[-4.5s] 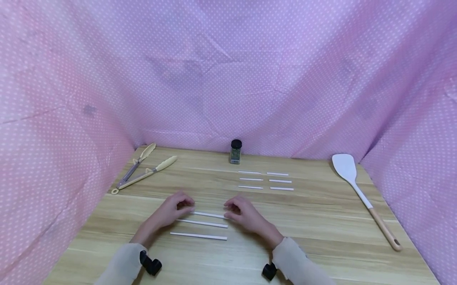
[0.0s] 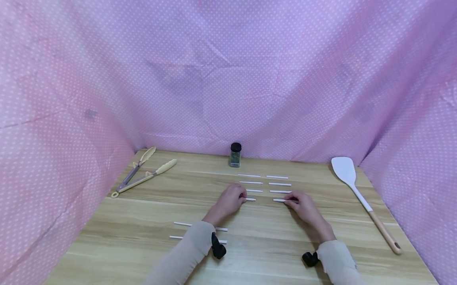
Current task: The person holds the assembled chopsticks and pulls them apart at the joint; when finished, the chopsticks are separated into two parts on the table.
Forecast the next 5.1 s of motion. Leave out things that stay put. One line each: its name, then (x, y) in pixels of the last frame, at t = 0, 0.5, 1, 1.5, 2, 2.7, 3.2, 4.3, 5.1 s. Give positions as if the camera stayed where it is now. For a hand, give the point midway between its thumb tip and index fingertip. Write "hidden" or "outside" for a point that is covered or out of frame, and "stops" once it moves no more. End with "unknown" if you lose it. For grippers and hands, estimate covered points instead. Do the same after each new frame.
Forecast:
white chopstick tip half: (186, 224) (186, 224) (186, 224) (186, 224) (186, 224) (186, 224) (186, 224) (195, 218) (210, 207)
white chopstick handle half: (219, 229) (219, 229) (219, 229) (219, 229) (219, 229) (219, 229) (219, 229) (219, 219) (232, 208)
left hand: (245, 201) (249, 201) (251, 202) (252, 201) (237, 198) (205, 211) (192, 222) (192, 221) (218, 210)
right hand: (284, 203) (282, 202) (282, 201) (283, 200) (268, 200) (231, 217) (219, 227) (222, 223) (226, 210)

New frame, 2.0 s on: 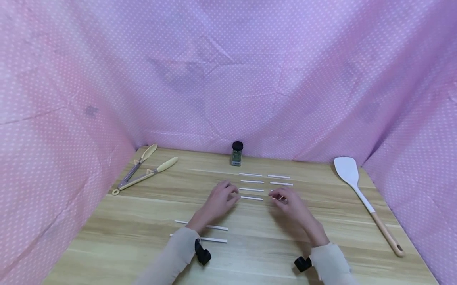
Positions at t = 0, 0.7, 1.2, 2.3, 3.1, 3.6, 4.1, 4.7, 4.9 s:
white chopstick tip half: (184, 222) (184, 222) (184, 222) (196, 219) (212, 207) (216, 203) (217, 201) (217, 201) (203, 195)
white chopstick handle half: (216, 227) (216, 227) (216, 227) (221, 220) (234, 208) (238, 204) (240, 203) (240, 203) (264, 198)
left hand: (238, 197) (205, 209) (192, 221) (192, 220) (218, 209) (222, 205) stops
right hand: (269, 200) (232, 217) (219, 226) (223, 222) (227, 209) (233, 206) (236, 204) (237, 204) unknown

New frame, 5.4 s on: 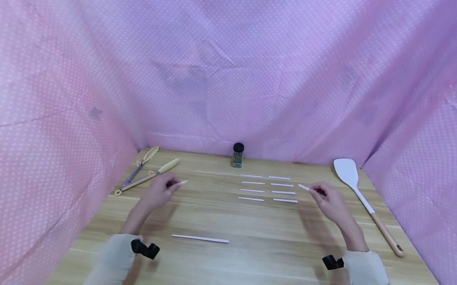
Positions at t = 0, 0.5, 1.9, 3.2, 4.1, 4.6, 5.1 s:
white chopstick tip half: (178, 184) (219, 197) (254, 209) stops
white chopstick handle half: (309, 189) (296, 207) (286, 208) stops
white chopstick tip half: (186, 237) (186, 237) (186, 237) (186, 237) (186, 237) (190, 232) (206, 217)
white chopstick handle half: (215, 240) (215, 240) (215, 240) (215, 240) (215, 240) (214, 237) (230, 220)
left hand: (178, 186) (215, 201) (251, 211) (224, 209) (193, 238) (193, 236) (210, 221)
right hand: (310, 192) (298, 209) (288, 211) (268, 207) (215, 239) (215, 241) (230, 223)

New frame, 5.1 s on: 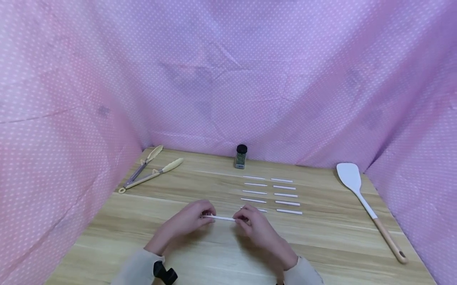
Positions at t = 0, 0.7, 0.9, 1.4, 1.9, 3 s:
white chopstick tip half: (211, 216) (228, 208) (229, 207) (233, 204) (177, 178) (251, 213)
white chopstick handle half: (233, 220) (249, 211) (250, 210) (255, 208) hidden (294, 217)
left hand: (213, 221) (234, 213) (235, 212) (237, 210) (180, 181) (246, 216)
right hand: (232, 223) (241, 214) (242, 213) (246, 211) unknown

